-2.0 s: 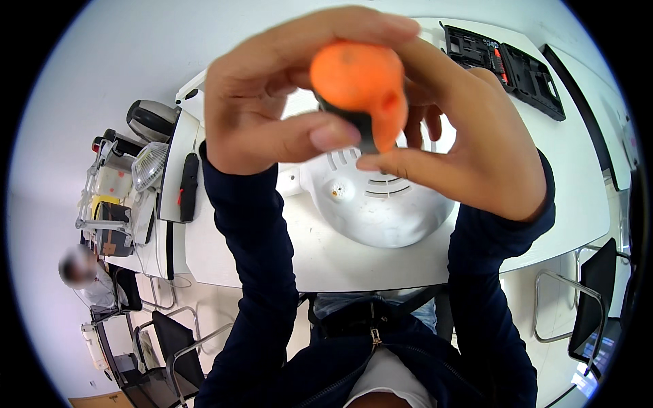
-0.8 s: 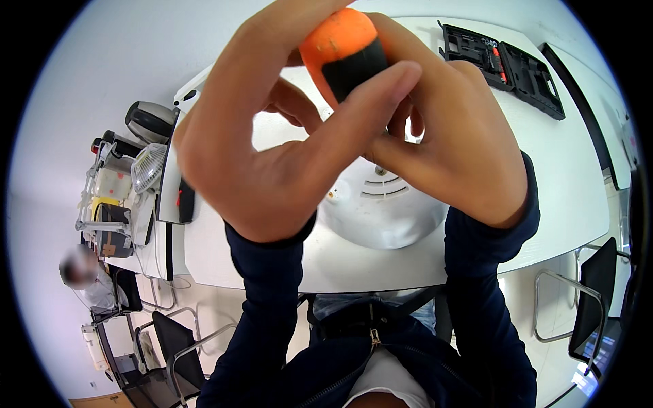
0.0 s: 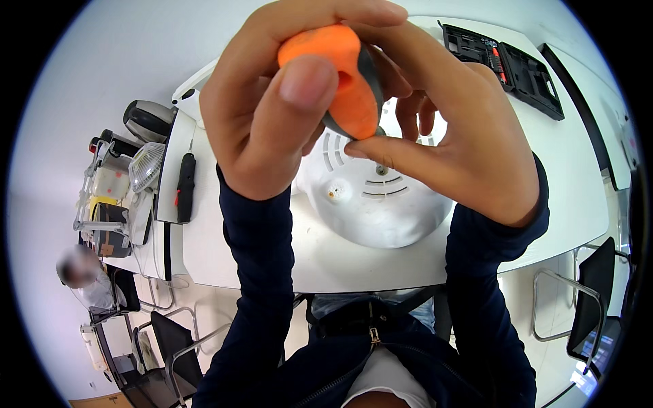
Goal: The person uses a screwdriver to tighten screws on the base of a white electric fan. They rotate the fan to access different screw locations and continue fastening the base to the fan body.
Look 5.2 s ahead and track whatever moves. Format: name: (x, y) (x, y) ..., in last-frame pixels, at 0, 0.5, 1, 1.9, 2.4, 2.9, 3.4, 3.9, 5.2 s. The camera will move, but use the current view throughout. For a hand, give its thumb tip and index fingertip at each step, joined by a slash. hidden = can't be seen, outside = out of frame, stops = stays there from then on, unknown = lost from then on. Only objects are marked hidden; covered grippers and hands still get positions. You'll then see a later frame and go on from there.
orange and black screwdriver: (345, 94) (366, 72) (405, 52) hidden hidden (421, 48) (424, 46) (422, 45) (412, 49)
left hand: (280, 93)/(310, 0) (340, 107)/(281, 21) (331, 118)/(325, 55) (354, 147)/(359, 133) (361, 162)/(367, 150) (377, 156)/(374, 150) (375, 148)/(372, 143) (374, 146)/(371, 141) (373, 150)/(373, 146)
right hand: (365, 143)/(345, 41) (365, 125)/(362, 9) (383, 108)/(392, 22) unknown

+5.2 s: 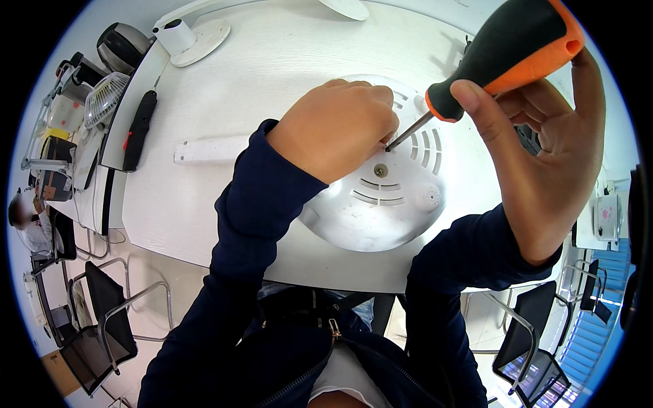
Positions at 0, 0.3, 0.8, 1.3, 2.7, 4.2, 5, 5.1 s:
orange and black screwdriver: (490, 69) (497, 70) (497, 70) (503, 76) (495, 70) (477, 58) (489, 61) (488, 61)
left hand: (373, 143)/(374, 138) (374, 145)/(372, 141) (374, 150)/(374, 146) (376, 157)/(375, 152) (354, 158)/(366, 146) (358, 167)/(365, 150) stops
right hand: (460, 104)/(525, 31) (468, 101)/(529, 34) (468, 101)/(531, 37) (473, 105)/(534, 45) (468, 105)/(526, 38) (445, 85)/(499, 18) (460, 91)/(512, 33) (458, 91)/(510, 33)

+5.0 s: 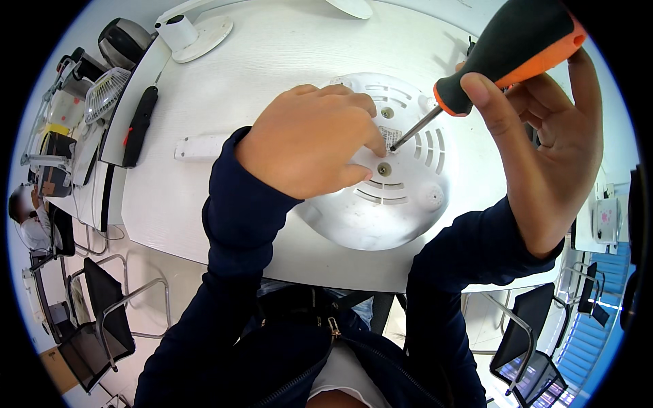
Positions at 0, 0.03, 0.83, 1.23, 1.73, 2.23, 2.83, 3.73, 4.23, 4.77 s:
orange and black screwdriver: (496, 63) (495, 63) (504, 69) (480, 60) (484, 62) (479, 59) (484, 61) (468, 60) (474, 63) (479, 68)
left hand: (360, 169)/(373, 149) (360, 169)/(373, 149) (346, 170)/(365, 145) (346, 172)/(365, 147) (346, 161)/(366, 130) (376, 112)/(384, 79) (401, 112)/(409, 74) (390, 129)/(401, 84) (398, 129)/(406, 81) (394, 131)/(414, 81)
right hand: (466, 92)/(519, 36) (464, 92)/(517, 36) (472, 94)/(524, 35) (437, 81)/outside (448, 99)/(501, 25) (444, 90)/(499, 20) (440, 96)/(512, 20) (419, 106)/(493, 7) (425, 104)/(503, 16) (417, 113)/(453, 71)

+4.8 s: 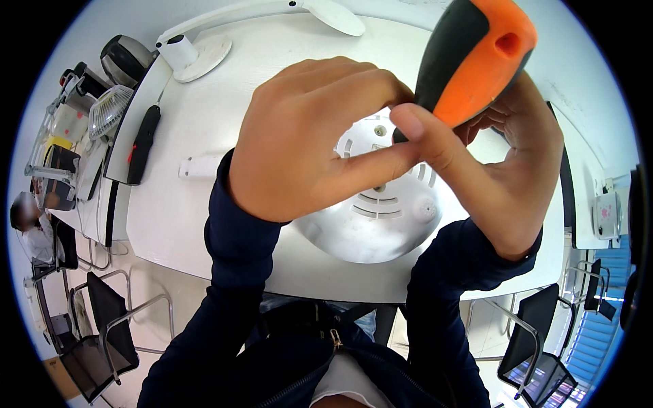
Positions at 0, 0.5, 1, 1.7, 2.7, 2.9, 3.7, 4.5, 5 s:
orange and black screwdriver: (459, 82) (463, 80) (442, 74) (445, 71) (458, 79) (458, 79) (447, 74) (498, 90) (535, 125)
left hand: (383, 148)/(399, 100) (379, 148)/(394, 89) (368, 142)/(380, 78) (370, 138)/(383, 82) (383, 151)/(397, 97) (384, 150)/(399, 94) (376, 142)/(394, 96) (376, 113)/(393, 83) (223, 149)/(245, 115)
right hand: (402, 130)/(436, 87) (396, 129)/(436, 77) (379, 124)/(418, 73) unknown

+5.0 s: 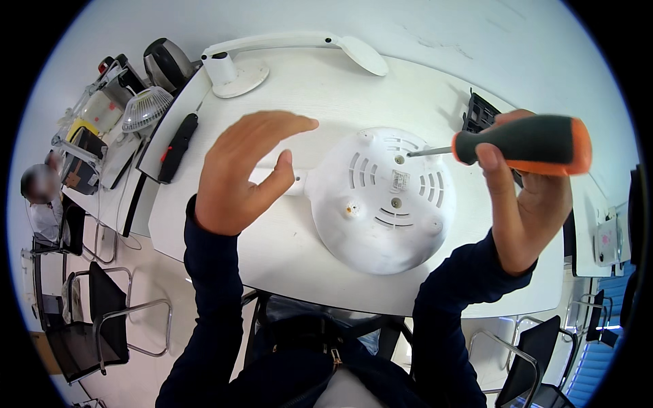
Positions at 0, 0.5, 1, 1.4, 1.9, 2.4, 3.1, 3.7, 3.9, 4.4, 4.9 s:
orange and black screwdriver: (510, 146) (540, 152) (536, 152) (537, 149) (536, 154) (460, 133) (457, 135) (467, 137) stops
white round fan body with long handle: (382, 200) (382, 200) (385, 201) (378, 176) (369, 150) (367, 152) (383, 155) (394, 153) stops
left hand: (278, 156)/(302, 131) (287, 204)/(292, 166) (301, 196)/(303, 165) (298, 191)/(291, 160) (274, 203)/(265, 161) (218, 244)/(227, 207) (271, 298)/(295, 268) (324, 309)/(342, 287) (334, 311)/(339, 295) (346, 307)/(337, 302) (363, 303)/(356, 303)
right hand: (472, 152)/(495, 138) (512, 144)/(536, 119) (502, 150)/(530, 130) (502, 147)/(531, 126) (500, 151)/(527, 132) (443, 145)/(464, 121) (442, 144)/(461, 124) (453, 149)/(471, 132) stops

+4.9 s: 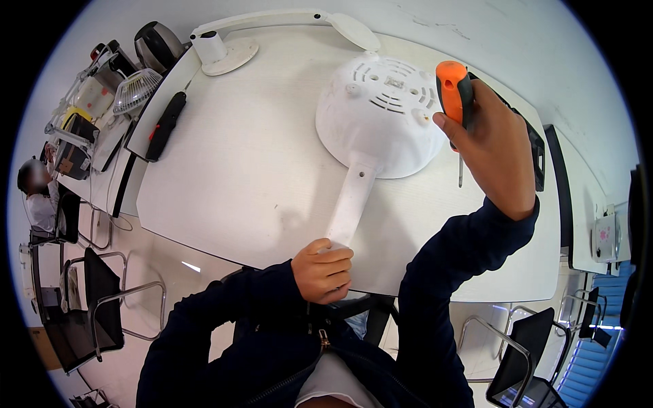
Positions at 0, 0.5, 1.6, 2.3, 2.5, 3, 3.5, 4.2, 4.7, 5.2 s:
orange and black screwdriver: (455, 103) (456, 104) (398, 87) (366, 92) (372, 95) (378, 95) (370, 95) (368, 98) (377, 96) (378, 94)
white round fan body with long handle: (379, 119) (369, 115) (353, 106) (345, 100) stops
left hand: (346, 280)/(339, 280) (365, 279)/(357, 280) (359, 280)/(354, 278) (370, 70)/(382, 35) (375, 83)/(391, 55) (394, 94)/(394, 60) (381, 111)/(378, 63) (370, 110)/(386, 59) (397, 108)/(387, 65) (374, 92)/(388, 52)
right hand: (439, 117)/(461, 102) (439, 118)/(462, 102) (377, 98)/(403, 53) (354, 111)/(366, 66) (361, 114)/(372, 71) (373, 115)/(375, 72) (381, 113)/(389, 68) (382, 117)/(391, 66) (380, 123)/(383, 73) (383, 116)/(384, 55)

